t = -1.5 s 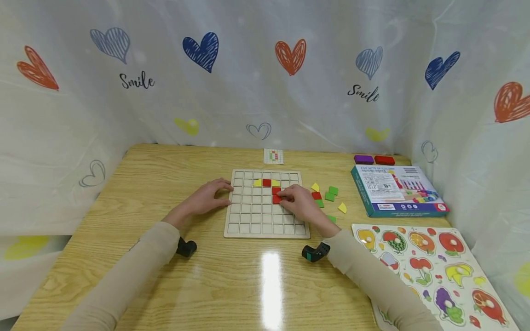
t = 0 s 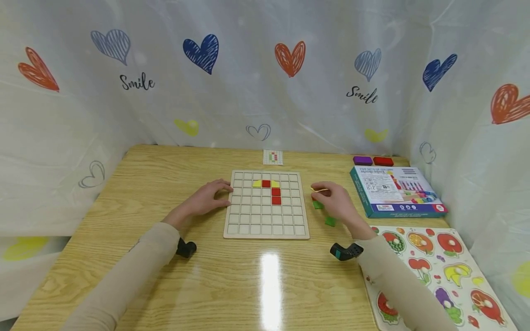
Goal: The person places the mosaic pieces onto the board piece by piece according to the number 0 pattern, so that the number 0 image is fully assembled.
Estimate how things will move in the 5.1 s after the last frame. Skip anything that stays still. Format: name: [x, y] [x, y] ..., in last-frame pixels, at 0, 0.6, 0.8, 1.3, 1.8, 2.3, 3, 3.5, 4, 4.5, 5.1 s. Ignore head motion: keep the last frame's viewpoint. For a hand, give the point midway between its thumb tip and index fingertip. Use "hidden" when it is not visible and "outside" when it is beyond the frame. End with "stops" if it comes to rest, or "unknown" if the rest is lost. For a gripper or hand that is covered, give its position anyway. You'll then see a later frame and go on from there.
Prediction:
red square tile: [314, 197] [314, 197] [315, 196] [312, 194] [314, 187] [315, 187] [312, 188] [300, 198] [281, 209] [276, 209] [276, 209]
right hand: [311, 190] [320, 196] [317, 196] [309, 194] [313, 186] [316, 187] [312, 188] [299, 198] [280, 208] [276, 210] [275, 210]

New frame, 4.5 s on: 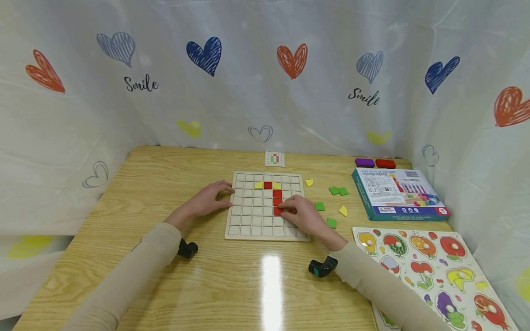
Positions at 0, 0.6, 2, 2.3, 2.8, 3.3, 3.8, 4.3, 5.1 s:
yellow quarter-circle tile: [344, 211] [344, 211] [343, 211] [342, 211] [339, 211] [338, 208] [294, 214] [280, 219] [277, 220]
right hand: [278, 211] [277, 211] [341, 210] [341, 211] [337, 212] [335, 209] [292, 216] [276, 221] [274, 221]

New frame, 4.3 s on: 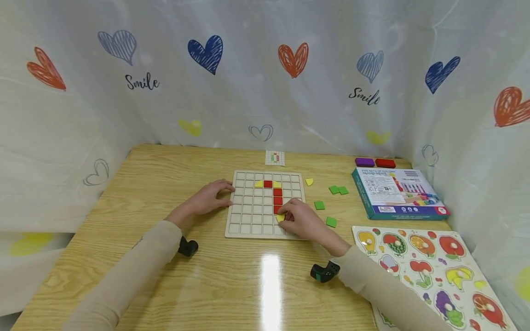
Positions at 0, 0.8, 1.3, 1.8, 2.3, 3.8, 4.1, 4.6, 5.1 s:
green square tile: [331, 222] [331, 222] [331, 222] [331, 222] hidden [326, 219] [326, 220] [324, 217] [293, 211]
right hand: [277, 220] [275, 219] [274, 219] [273, 220] [293, 214] [324, 220] [325, 220] [323, 217] [293, 212]

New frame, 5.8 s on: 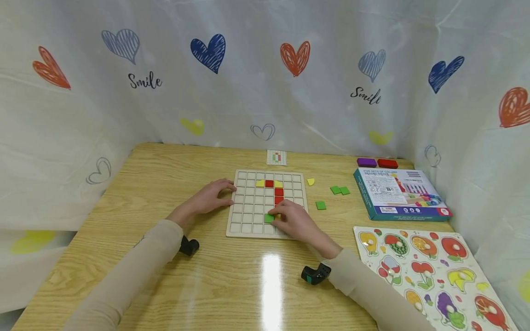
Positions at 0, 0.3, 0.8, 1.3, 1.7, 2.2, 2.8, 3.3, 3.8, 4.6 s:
yellow quarter-circle tile: [311, 181] [311, 181] [311, 181] [311, 181] [311, 181] [311, 182] [309, 182] [312, 181] [313, 184] [284, 196]
right hand: [268, 219] [267, 219] [267, 218] [281, 203] [312, 183] [309, 181] [305, 182] [312, 183] [310, 185] [283, 197]

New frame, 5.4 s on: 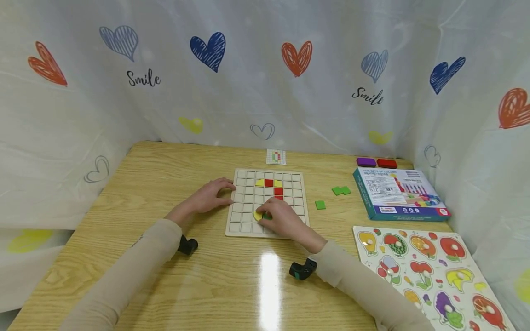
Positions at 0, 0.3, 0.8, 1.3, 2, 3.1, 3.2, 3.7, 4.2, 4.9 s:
green square tile: [320, 204] [320, 204] [320, 204] [320, 204] [320, 204] [317, 201] [316, 201] [312, 194] [275, 188] [260, 190]
right hand: [255, 218] [255, 217] [256, 218] [275, 208] [326, 202] [314, 202] [314, 201] [310, 194] [273, 188] [258, 190]

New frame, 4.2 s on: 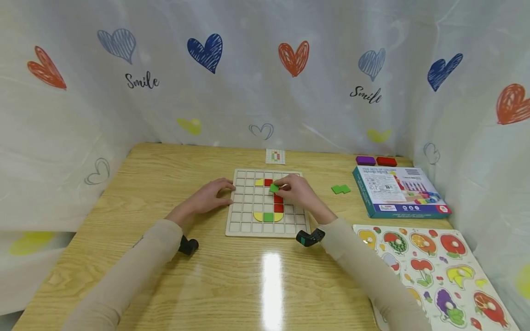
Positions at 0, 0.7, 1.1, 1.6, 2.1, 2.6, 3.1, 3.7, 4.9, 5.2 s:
green square tile: [274, 188] [260, 190] stops
green square tile: [336, 189] [336, 189] [336, 189] [336, 189] [337, 190] [337, 190] [331, 189] [323, 190] [317, 192] [316, 189]
right hand: [273, 188] [258, 190] [257, 190] [258, 189] [306, 186] [340, 188] [331, 189] [323, 189] [316, 192] [314, 188]

